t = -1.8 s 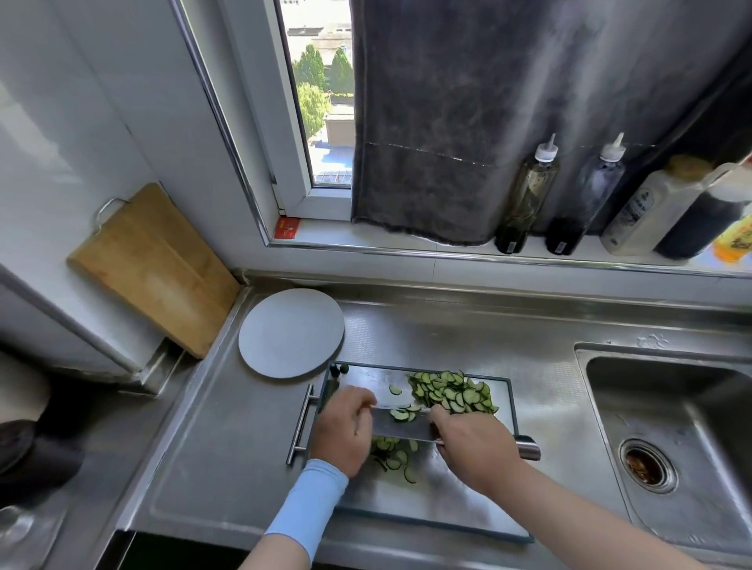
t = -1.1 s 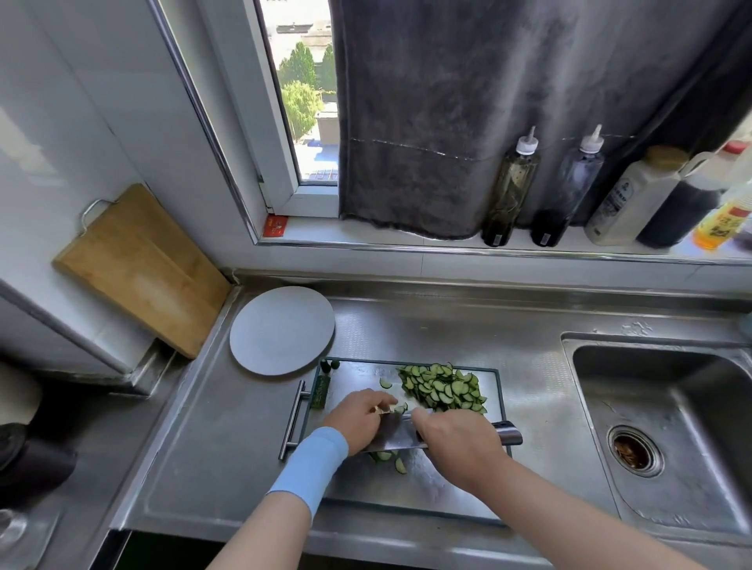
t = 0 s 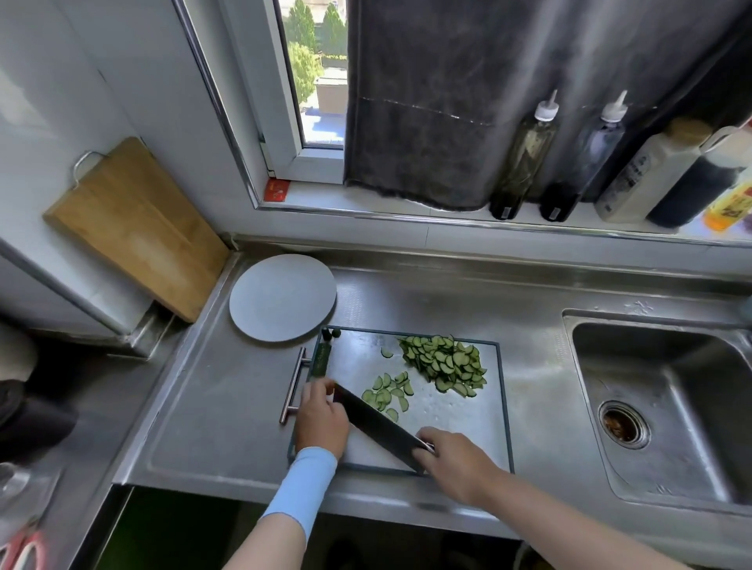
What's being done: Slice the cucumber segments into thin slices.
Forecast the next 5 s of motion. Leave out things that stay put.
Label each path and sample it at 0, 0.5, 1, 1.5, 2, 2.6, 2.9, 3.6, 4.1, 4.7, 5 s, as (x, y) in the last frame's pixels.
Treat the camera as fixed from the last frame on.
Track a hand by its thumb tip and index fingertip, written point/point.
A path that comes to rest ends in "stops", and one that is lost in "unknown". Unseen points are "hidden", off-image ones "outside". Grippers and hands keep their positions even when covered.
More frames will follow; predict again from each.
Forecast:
steel cleaver: (385, 431) (438, 381) (440, 352) (412, 365) (383, 367) (383, 369) (382, 369) (377, 374) (369, 378) stops
dark green cucumber segment: (320, 360) (320, 360) (320, 360) (324, 349) (321, 351) (347, 388) (353, 389) (369, 386) (366, 390) stops
small bunch of cucumber slices: (389, 393) (459, 367) (427, 367) hidden hidden hidden hidden hidden hidden hidden hidden
left hand: (329, 401)/(336, 382) (366, 381)/(364, 357) (377, 354)/(383, 334) (325, 373)/(333, 353) (314, 378)/(327, 356) (332, 407)/(351, 391) (360, 390)/(354, 381) (366, 395)/(371, 389) (367, 396)/(367, 398) (365, 413)/(371, 398) (367, 410)/(372, 398)
right hand: (415, 447)/(413, 454) (466, 405)/(464, 414) (466, 378)/(463, 386) (435, 393)/(434, 399) (406, 392)/(403, 395) (407, 397)/(405, 403) (407, 397)/(404, 402) (408, 395)/(410, 405) (406, 399)/(382, 391) (407, 403)/(390, 391) (407, 402)/(389, 390)

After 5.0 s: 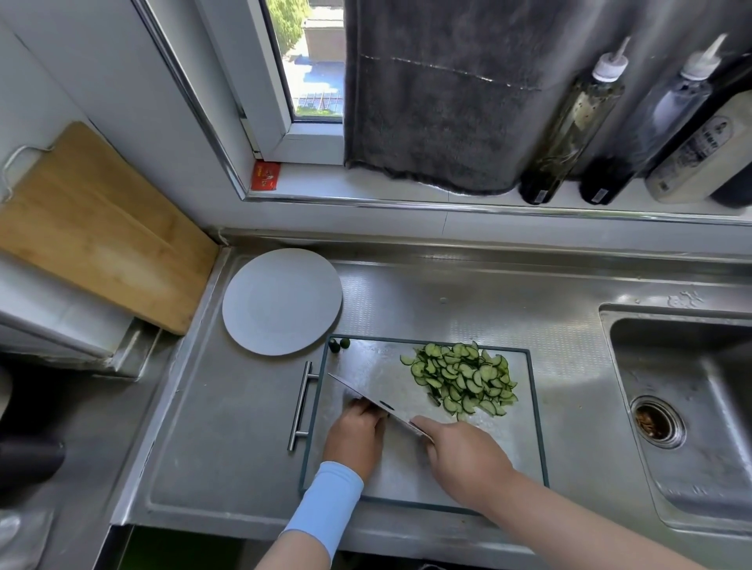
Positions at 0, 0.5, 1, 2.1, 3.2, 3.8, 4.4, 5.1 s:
steel cleaver: (385, 409) (379, 402) (392, 418) (392, 419) (393, 421) (382, 416) (385, 415) (388, 424)
dark green cucumber segment: (381, 417) (382, 417) (379, 419) (378, 420) (377, 423) (375, 425) (374, 428) (372, 431)
right hand: (432, 436)/(410, 417) (423, 426)/(397, 405) (442, 444)/(418, 433) (440, 448)/(414, 429) (440, 450)/(416, 439) (427, 444)/(404, 422) (427, 443)/(404, 432) (436, 455)/(417, 441)

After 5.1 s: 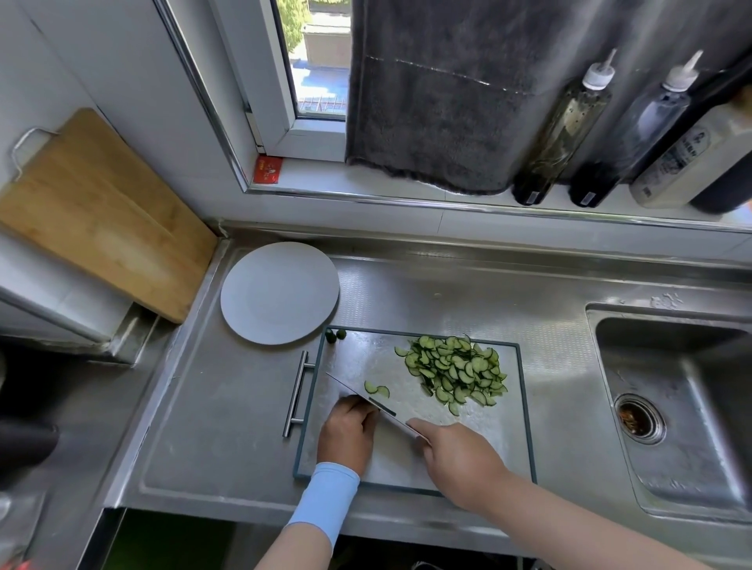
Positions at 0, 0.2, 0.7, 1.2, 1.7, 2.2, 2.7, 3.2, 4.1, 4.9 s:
steel cleaver: (383, 410) (382, 410) (371, 401) (380, 409) (369, 400) (376, 408) (363, 400) (379, 413) (379, 416) (362, 404)
right hand: (428, 439)/(410, 426) (425, 439)/(404, 428) (411, 430)/(396, 425) (422, 441)/(402, 435) (407, 428)/(388, 413) (417, 438)/(397, 427) (401, 427)/(382, 413) (422, 445)/(403, 439) (426, 448)/(406, 440) (406, 439)/(386, 421)

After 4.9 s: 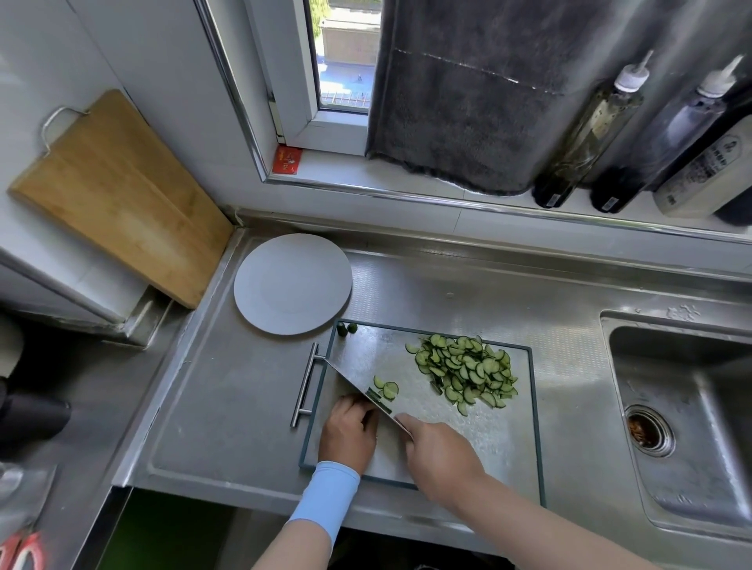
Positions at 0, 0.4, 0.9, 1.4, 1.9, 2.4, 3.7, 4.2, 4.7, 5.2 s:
steel cleaver: (371, 398) (388, 413) (367, 396) (389, 418) (373, 401) (386, 421) (381, 417) (370, 409) (383, 419) (369, 411)
right hand: (415, 436)/(395, 417) (433, 452)/(407, 443) (409, 430)/(388, 415) (435, 459)/(414, 451) (410, 433)/(390, 426) (430, 460)/(409, 447) (424, 454)/(399, 440) (411, 443)/(387, 419) (428, 459)/(406, 458) (410, 445)/(389, 432)

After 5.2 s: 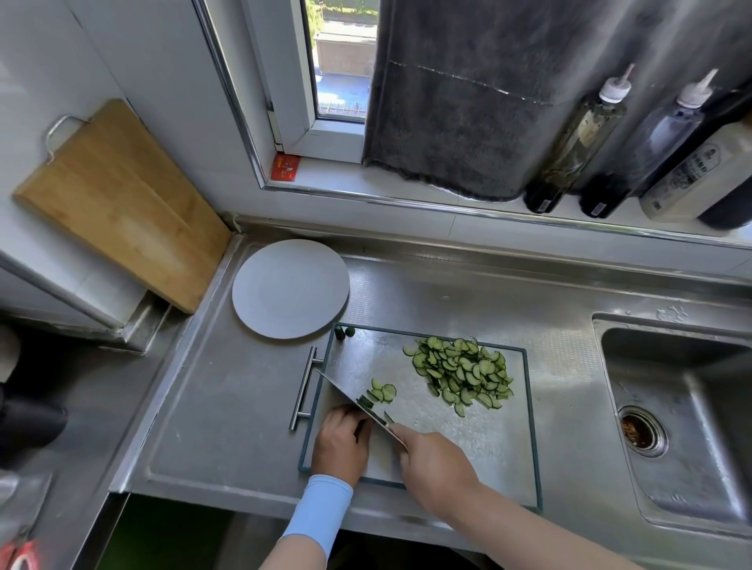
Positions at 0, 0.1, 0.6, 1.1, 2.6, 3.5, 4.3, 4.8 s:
steel cleaver: (368, 413) (372, 418) (372, 413) (369, 414) (379, 427) (379, 432) (382, 434) (369, 422)
right hand: (408, 445)/(388, 434) (415, 454)/(395, 445) (411, 447)/(388, 430) (407, 448)/(388, 434) (421, 463)/(403, 461) (427, 468)/(411, 469) (428, 470)/(410, 470) (411, 454)/(393, 461)

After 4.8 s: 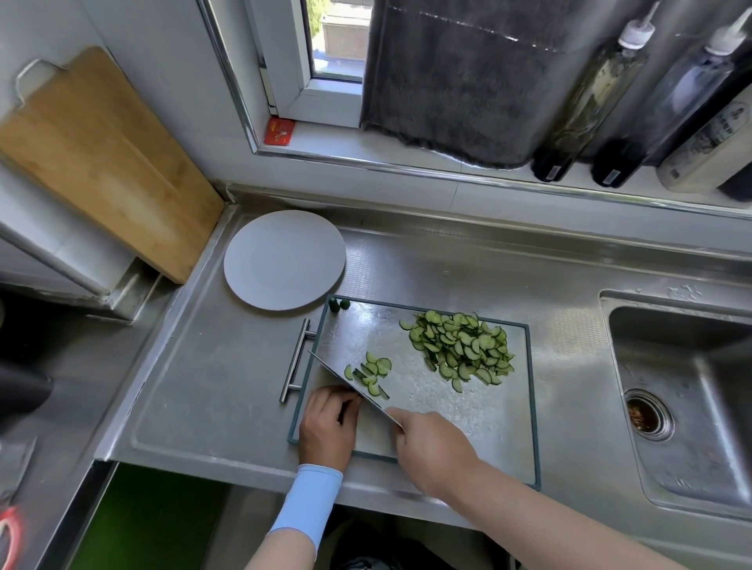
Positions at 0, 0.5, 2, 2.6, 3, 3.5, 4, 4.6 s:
steel cleaver: (361, 394) (366, 402) (363, 393) (369, 398) (369, 399) (360, 393) (380, 379) (417, 364)
small bunch of cucumber slices: (370, 373) (370, 373) (370, 373) (370, 373) (370, 373) (370, 373) (380, 364) (412, 350)
left hand: (354, 397)/(354, 396) (352, 397)/(353, 396) (352, 399)/(354, 401) (354, 397)/(352, 398) (353, 402)/(352, 399) (353, 404)/(353, 401) (356, 400)/(357, 398) (327, 350)/(346, 345)
right hand: (404, 427)/(384, 434) (407, 435)/(390, 433) (407, 430)/(398, 448) (407, 432)/(404, 459) (408, 432)/(407, 457) (401, 427)/(398, 447) (418, 410)/(413, 432) (466, 389)/(461, 379)

